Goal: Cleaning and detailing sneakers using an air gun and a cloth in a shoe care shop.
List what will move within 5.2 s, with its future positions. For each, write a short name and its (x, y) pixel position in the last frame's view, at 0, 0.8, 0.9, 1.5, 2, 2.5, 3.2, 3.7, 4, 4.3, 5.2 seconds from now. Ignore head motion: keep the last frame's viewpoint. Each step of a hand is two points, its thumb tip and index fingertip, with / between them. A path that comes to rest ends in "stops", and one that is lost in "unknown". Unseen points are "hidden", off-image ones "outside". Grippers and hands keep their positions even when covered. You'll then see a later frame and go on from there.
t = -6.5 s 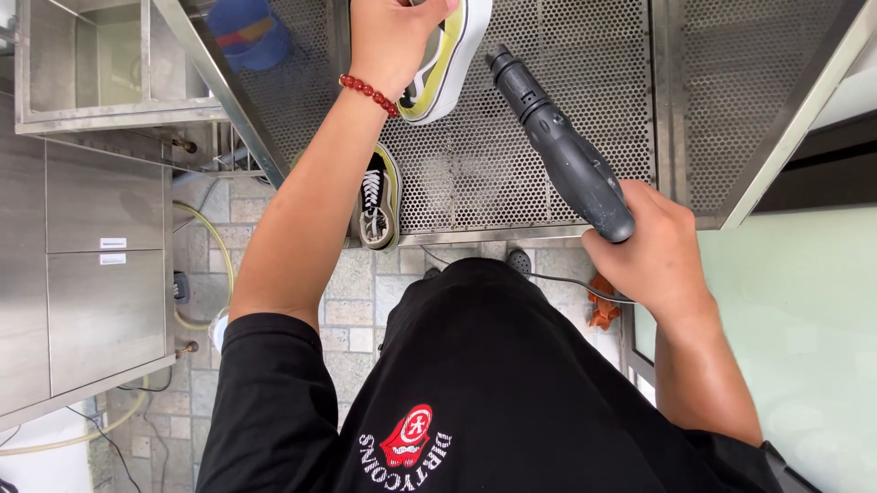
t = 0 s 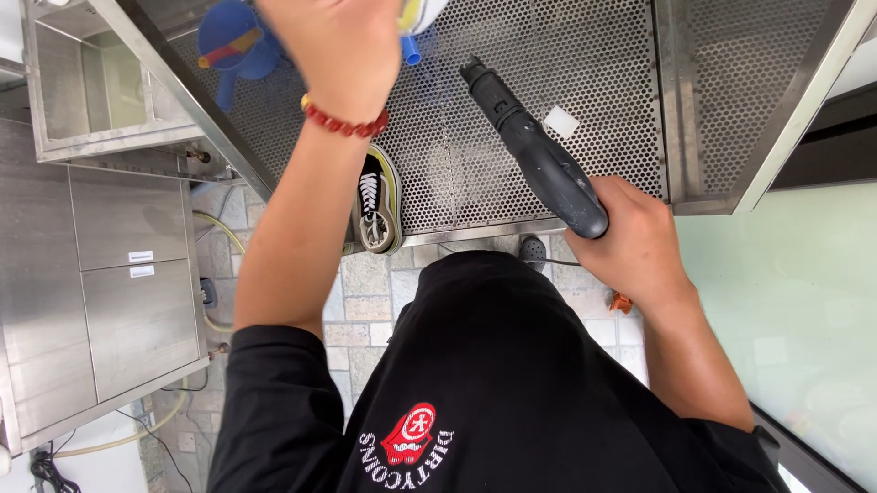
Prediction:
yellow and black sneaker with white sole: (418, 14) (423, 74) (428, 108) (436, 139) (387, 135) (384, 148) (364, 155) (359, 148) (359, 144) (360, 141) (357, 128)
black air gun with yellow trigger: (537, 153) (572, 174) (570, 181) (558, 205) (555, 204) (547, 212) (534, 225) stops
left hand: outside/(371, 5) (416, 84)/(367, 40) (420, 109)/(383, 87) (450, 173)/(440, 155) (408, 158)/(395, 163) (388, 160)/(388, 164) (382, 173)/(378, 167) (372, 163)/(370, 161) (370, 159)/(368, 159) (371, 155)/(370, 158) (320, 131)/(317, 120)
right hand: (578, 221)/(581, 189) (595, 243)/(607, 227) (594, 246)/(604, 226) (583, 262)/(589, 235) (579, 267)/(587, 241) (572, 271)/(582, 248) (568, 273)/(575, 245) (574, 271)/(580, 246) stops

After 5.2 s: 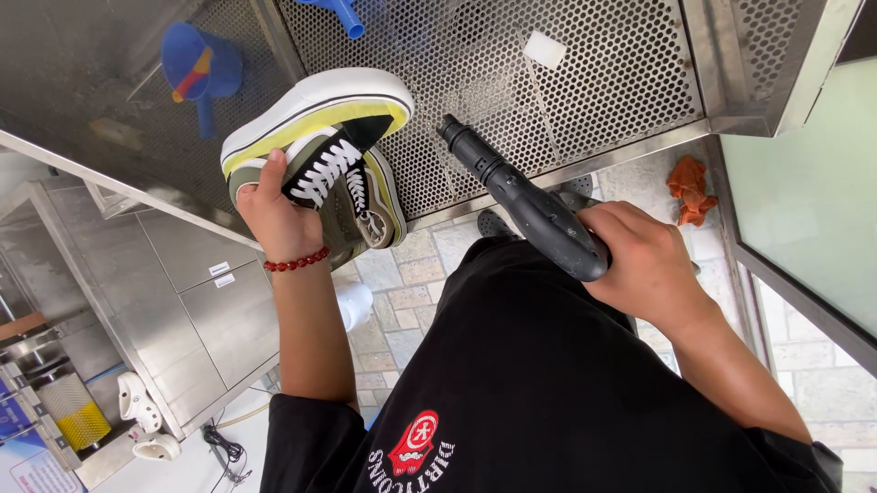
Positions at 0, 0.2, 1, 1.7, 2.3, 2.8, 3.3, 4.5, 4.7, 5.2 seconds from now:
yellow and black sneaker with white sole: (315, 134) (323, 128) (327, 121) (325, 126) (319, 126) (316, 121) (316, 119) (323, 104) (352, 77) (361, 73)
black air gun with yellow trigger: (526, 200) (522, 203) (526, 197) (523, 193) (521, 192) (520, 193) (519, 193) (525, 185) (520, 181) (511, 172)
left hand: (275, 152)/(273, 139) (274, 145)/(278, 135) (282, 135)/(284, 127) (289, 138)/(288, 129) (292, 138)/(289, 135) (277, 138)/(273, 127) (274, 135)/(272, 124) (270, 121)/(275, 109) (280, 109)/(300, 94) (302, 118)/(323, 105)
right hand: (580, 245)/(581, 219) (575, 247)/(581, 226) (578, 239)/(584, 218) (575, 239)/(581, 217) (571, 236)/(577, 216) (574, 236)/(578, 216) (569, 238)/(576, 217) (570, 229)/(574, 206) (568, 228)/(572, 204) (559, 220)/(566, 199)

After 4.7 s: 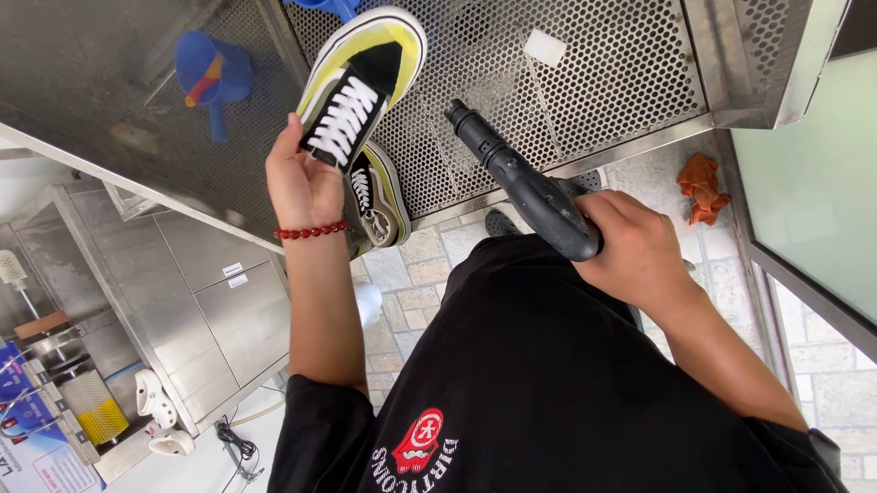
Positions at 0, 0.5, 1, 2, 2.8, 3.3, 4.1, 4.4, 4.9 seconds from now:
yellow and black sneaker with white sole: (359, 85) (368, 81) (369, 89) (381, 101) (377, 118) (386, 110) (354, 137) (373, 135) (353, 121)
black air gun with yellow trigger: (525, 183) (526, 176) (532, 179) (557, 144) outside outside stops
left hand: (290, 117)/(309, 103) (312, 126)/(332, 113) (312, 134)/(330, 120) (323, 143)/(340, 128) (394, 138)/(389, 145) (409, 129)/(401, 121) (371, 148)/(367, 149) (385, 151)/(382, 154) (374, 149)/(367, 138)
right hand: (573, 230)/(577, 206) (564, 222)/(570, 200) (568, 223)/(573, 201) (586, 202)/(593, 174) outside outside outside outside outside

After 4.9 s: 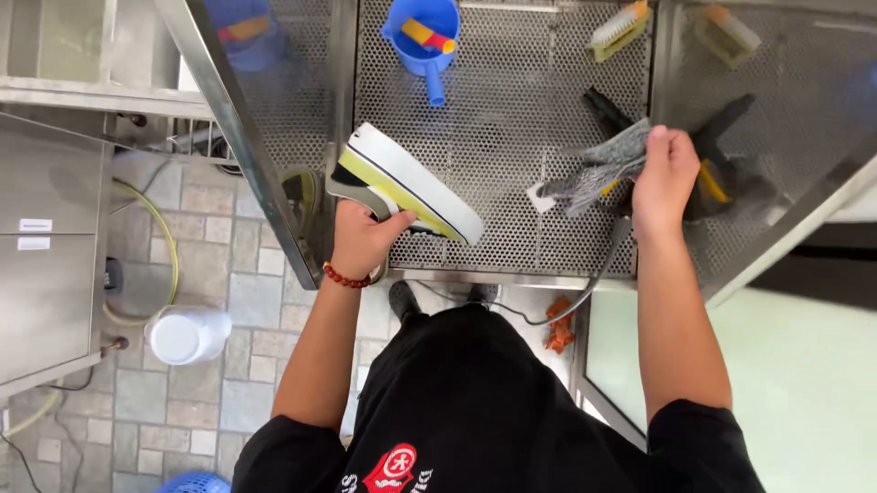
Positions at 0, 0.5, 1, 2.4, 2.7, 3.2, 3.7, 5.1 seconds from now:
yellow and black sneaker with white sole: (403, 188) (424, 200) (427, 202) (398, 167) (380, 168) (398, 180) (424, 236) (402, 313)
grey cleaning cloth: (606, 162) (538, 195) (447, 158) (487, 219) (519, 252) (501, 196) (531, 215) (524, 264)
frayed grey rag: (559, 189) (568, 193) (581, 199) stops
left hand: (411, 218)/(409, 206) (431, 224)/(431, 213) (428, 198)/(433, 186) (401, 168)/(403, 151) (365, 158)/(368, 155) (378, 177)/(373, 161) (456, 284)/(459, 248) (415, 359)/(405, 322)
right hand: (652, 132)/(642, 148) (579, 164)/(571, 170) (461, 226)/(449, 207) (483, 278)/(470, 264) (539, 267)/(532, 235) (504, 243)/(511, 217) (544, 227)/(543, 197) (549, 288)/(538, 257)

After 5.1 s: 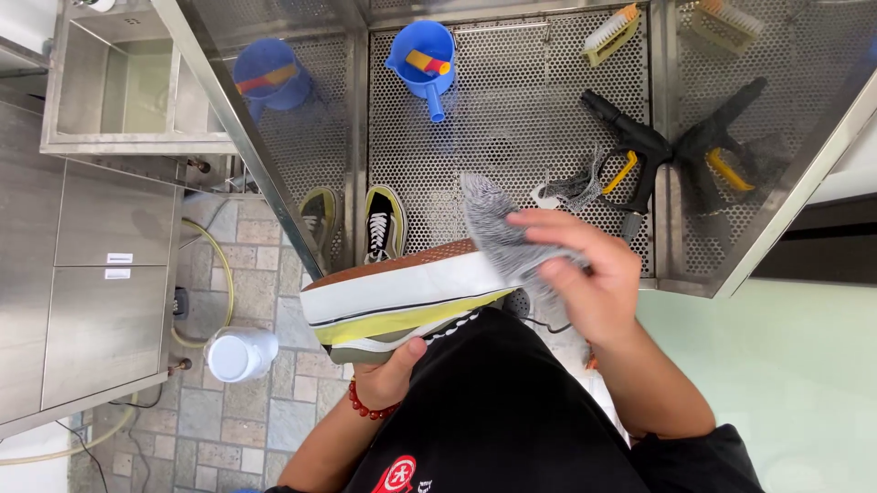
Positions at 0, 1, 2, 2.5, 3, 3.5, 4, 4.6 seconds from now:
yellow and black sneaker with white sole: (404, 301) (417, 247) (443, 284) (438, 285) (449, 279) (453, 295) (454, 294) (444, 284)
grey cleaning cloth: (504, 236) (509, 197) (549, 240) (476, 284) (556, 276) (558, 301) (552, 320) (546, 295)
left hand: (417, 347)/(406, 309) (377, 276)/(387, 244) (391, 324)/(425, 289) (403, 305)/(438, 285) (385, 326)/(427, 287) (391, 352)/(431, 305) (388, 350)/(430, 305) (383, 343)/(423, 302)
right hand: (534, 262)/(524, 232) (524, 216)/(515, 189) (558, 244)/(562, 228) (475, 294)/(479, 283) (544, 276)/(557, 239) (505, 290)/(507, 275) (511, 289)/(530, 278) (542, 272)/(554, 262)

